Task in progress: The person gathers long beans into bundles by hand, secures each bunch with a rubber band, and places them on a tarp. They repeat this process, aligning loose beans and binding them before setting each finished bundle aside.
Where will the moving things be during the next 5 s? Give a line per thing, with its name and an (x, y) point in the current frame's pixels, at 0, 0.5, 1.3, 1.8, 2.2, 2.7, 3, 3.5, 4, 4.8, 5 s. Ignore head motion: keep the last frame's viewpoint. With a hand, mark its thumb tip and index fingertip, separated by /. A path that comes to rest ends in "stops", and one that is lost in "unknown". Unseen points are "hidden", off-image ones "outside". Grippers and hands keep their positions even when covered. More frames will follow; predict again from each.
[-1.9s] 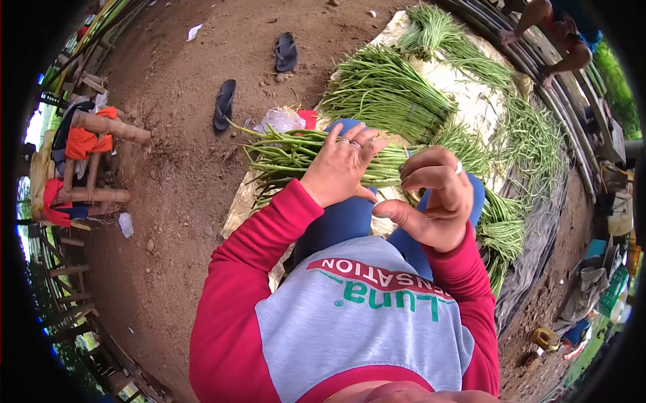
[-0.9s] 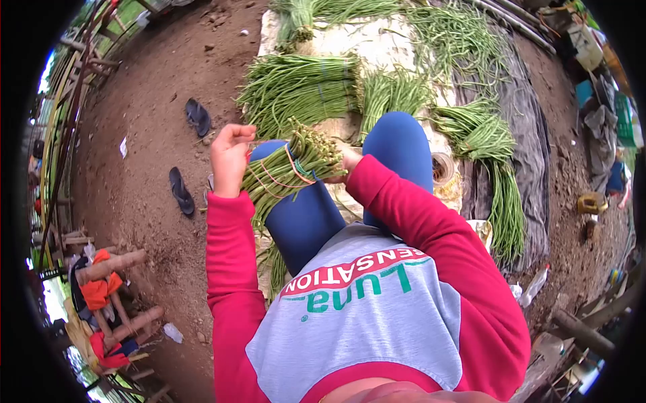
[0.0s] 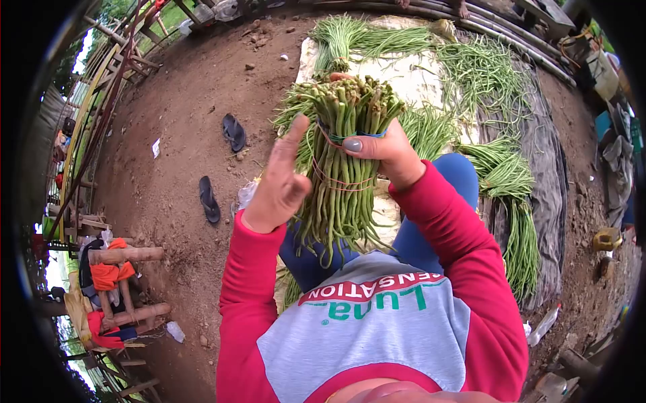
long bean bundle with pink and blue bands: (343, 161) (384, 157) (423, 135) stops
long bean bundle with orange and yellow bands: (508, 176) (508, 176) (508, 176) (508, 176) (509, 174) (550, 188) (527, 222) (446, 218) (399, 231) (412, 217) (411, 222)
small long bean bunch with green band: hidden hidden hidden hidden hidden hidden hidden hidden (528, 182) (509, 173) (534, 182)
left hand: (304, 182)/(299, 116) (310, 150)/(289, 101) (304, 168)/(296, 161) (298, 170)/(289, 163) (311, 164)/(306, 154) (561, 200)/(568, 169) (560, 212)/(559, 189) (443, 188)/(447, 175) (336, 211)/(327, 190) (340, 197)/(329, 191) (342, 197)/(333, 188)
right hand: (343, 144)/(333, 84) (374, 156)/(379, 103) (428, 159)/(426, 142) (488, 181)/(477, 169) (510, 175)/(515, 161) (567, 197)/(576, 172) (571, 217)/(584, 188) (457, 171)/(446, 162) (440, 185)/(436, 164) (490, 188)/(498, 172) (541, 176)/(549, 176)

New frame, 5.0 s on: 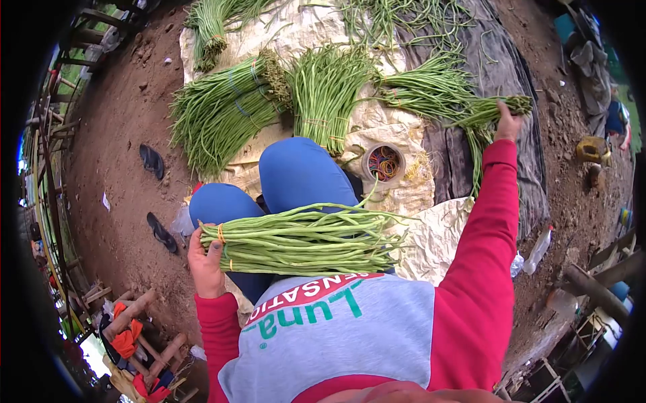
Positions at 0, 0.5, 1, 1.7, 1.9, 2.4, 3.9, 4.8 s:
long bean bundle with orange and yellow bands: (298, 242) (277, 249) (245, 253) (242, 241) (207, 238) (121, 293) (198, 240) (200, 232)
small long bean bunch with green band: (490, 109) (555, 123) (163, 288) hidden hidden hidden hidden hidden
left hand: (216, 240)/(211, 226) (203, 249)/(199, 232) (195, 245)/(197, 235) (253, 261)/(221, 222) (214, 261)/(185, 219) (137, 292)/(84, 288) (219, 249)/(190, 223) (217, 246)/(188, 218)
right hand: (499, 99)/(510, 97) (579, 102)/(560, 54) (189, 237)/(180, 210) (194, 242)/(169, 216) (168, 242)/(142, 209) (111, 265)/(94, 245) (367, 162)/(368, 159) (390, 166)/(391, 166)

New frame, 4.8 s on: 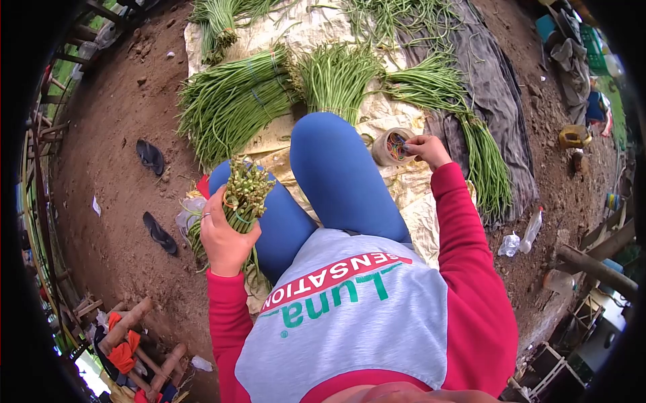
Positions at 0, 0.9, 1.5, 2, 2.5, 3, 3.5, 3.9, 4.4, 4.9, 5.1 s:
long bean bundle with orange and yellow bands: (234, 205) (205, 245) (199, 253) (211, 232) (215, 228) (221, 221) (230, 225) (225, 230) (219, 229) (215, 228) (215, 233)
blue rubber band: (403, 148) hidden hidden (229, 168) (261, 222) (279, 199) (263, 173) (260, 170) (258, 225) (268, 232) (297, 166)
left hand: (250, 222)/(222, 187) (256, 216)/(220, 189) (249, 228)/(223, 202) (247, 231)/(216, 206) (253, 219)/(220, 189) (253, 223)/(205, 194) (275, 233)/(239, 198) (270, 235)/(231, 198) (271, 201)/(237, 170) (247, 188)/(236, 177) (237, 189)/(242, 185)
right hand: (406, 146)/(405, 147) (262, 257)/(178, 202) (255, 232)/(205, 201) (279, 189)/(245, 151) (289, 250)/(279, 242) (279, 182)/(283, 187) (244, 141)/(247, 157) (245, 135)/(252, 150) (273, 255)/(251, 245) (303, 231)/(305, 225) (314, 146)/(291, 153)

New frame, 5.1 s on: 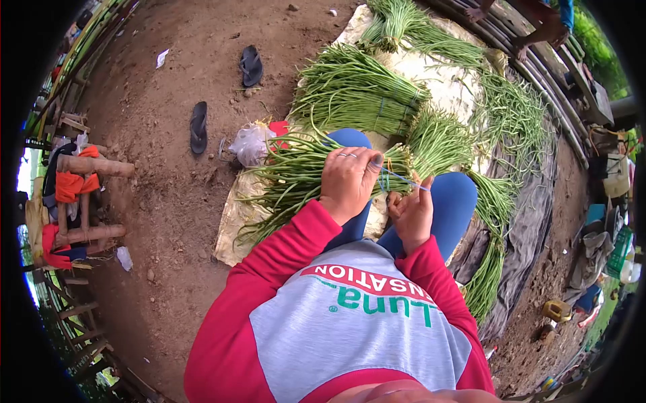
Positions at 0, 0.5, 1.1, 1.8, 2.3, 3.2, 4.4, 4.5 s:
long bean bundle with orange and yellow bands: (323, 171) (308, 179) (297, 182) (319, 193) (362, 190) (452, 137) (491, 128) (499, 128)
blue rubber band: (406, 181) (397, 154) (382, 143) (368, 191) hidden hidden hidden hidden
left hand: (384, 159)/(378, 159) (371, 140)/(376, 126) (363, 136)/(367, 118) (356, 176)/(366, 169) (367, 215)/(355, 147) (471, 185)/(460, 94) (517, 198)/(463, 6) (496, 204)/(461, 67)
right hand: (434, 179)/(405, 169) (418, 137)/(383, 141) (395, 138)/(366, 147) (376, 183)/(364, 178) (401, 129)/(359, 95) (452, 202)/(472, 65) (481, 131)/(489, 93) (483, 137)/(496, 93)

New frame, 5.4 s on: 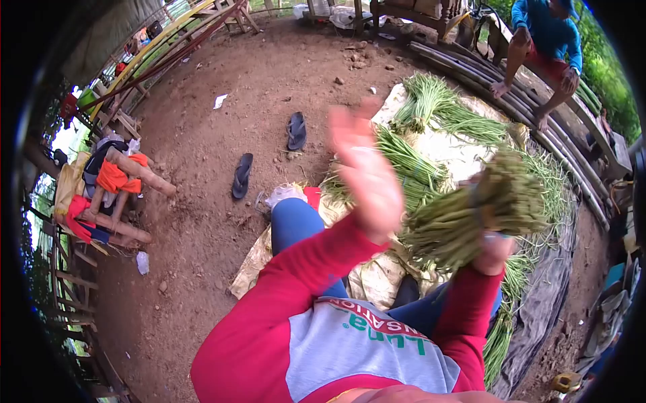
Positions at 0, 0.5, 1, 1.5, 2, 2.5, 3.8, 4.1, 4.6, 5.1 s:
long bean bundle with orange and yellow bands: (474, 214) (461, 201) (422, 209) (342, 241) (333, 228) (334, 229) (327, 227) (318, 232) (337, 227) (346, 228)
blue rubber band: hidden hidden (459, 253) (384, 246) (372, 227) (372, 223) (359, 223) (368, 223) (385, 221) (363, 225)
yellow rubber band: hidden hidden hidden hidden hidden hidden (342, 240) (341, 249) (365, 235) (340, 231)
left hand: (334, 168)/(333, 106) (451, 264)/(436, 183) (418, 217)/(435, 206) (343, 259)/(354, 222) (337, 244)/(346, 205) (338, 243)/(348, 203) (322, 245)/(324, 208) (347, 260)/(349, 215) (338, 209)/(337, 207) (349, 196)/(364, 180)
right hand: (481, 234)/(481, 180) (432, 219)/(459, 173) (505, 181)/(471, 185) (378, 218)/(370, 213) (447, 290)/(446, 289) (447, 291)/(447, 292) (369, 259)/(373, 230) (325, 272)/(345, 247) (430, 233)/(406, 217) (401, 205)/(380, 209)

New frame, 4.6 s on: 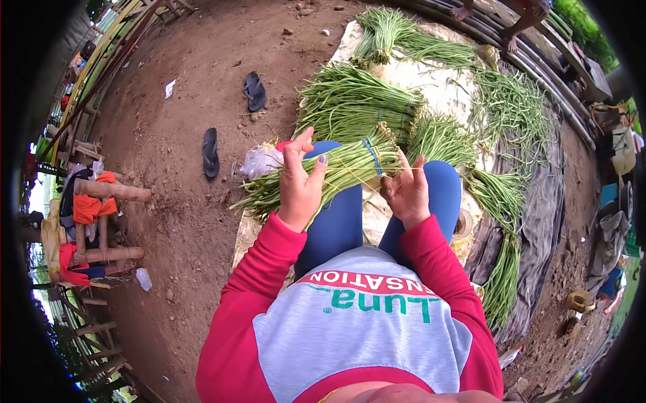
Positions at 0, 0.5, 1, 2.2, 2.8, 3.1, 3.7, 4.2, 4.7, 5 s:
long bean bundle with orange and yellow bands: (323, 173) (333, 173) (333, 182) (377, 147) (466, 142) (463, 173) (463, 185) stops
blue rubber band: (372, 156) (349, 166) (326, 177) (362, 168) (420, 194) (434, 200) stops
yellow rubber band: (353, 176) (325, 178) (307, 195) hidden hidden hidden (451, 192) stops
small bunch of long beans: (502, 277) (502, 277) (502, 277) (502, 277) (502, 277) (502, 277) (502, 277) (540, 253) (541, 269) (540, 273)
left hand: (319, 151)/(318, 149) (327, 136)/(340, 115) (328, 213)/(319, 154) (394, 230)/(406, 174) (399, 164)/(402, 136) (410, 165)/(416, 147) (386, 168)/(391, 153) (376, 189)/(381, 174) (391, 192)/(395, 178) (381, 197)/(385, 184)
right hand: (425, 158)/(393, 148) (386, 134)/(364, 143) (347, 203)/(336, 179) (354, 194)/(432, 120) (472, 151)/(460, 127) (450, 197)/(445, 180) (503, 250)/(527, 250) (502, 249)/(519, 244) (496, 259)/(507, 252) (497, 256)/(506, 248)

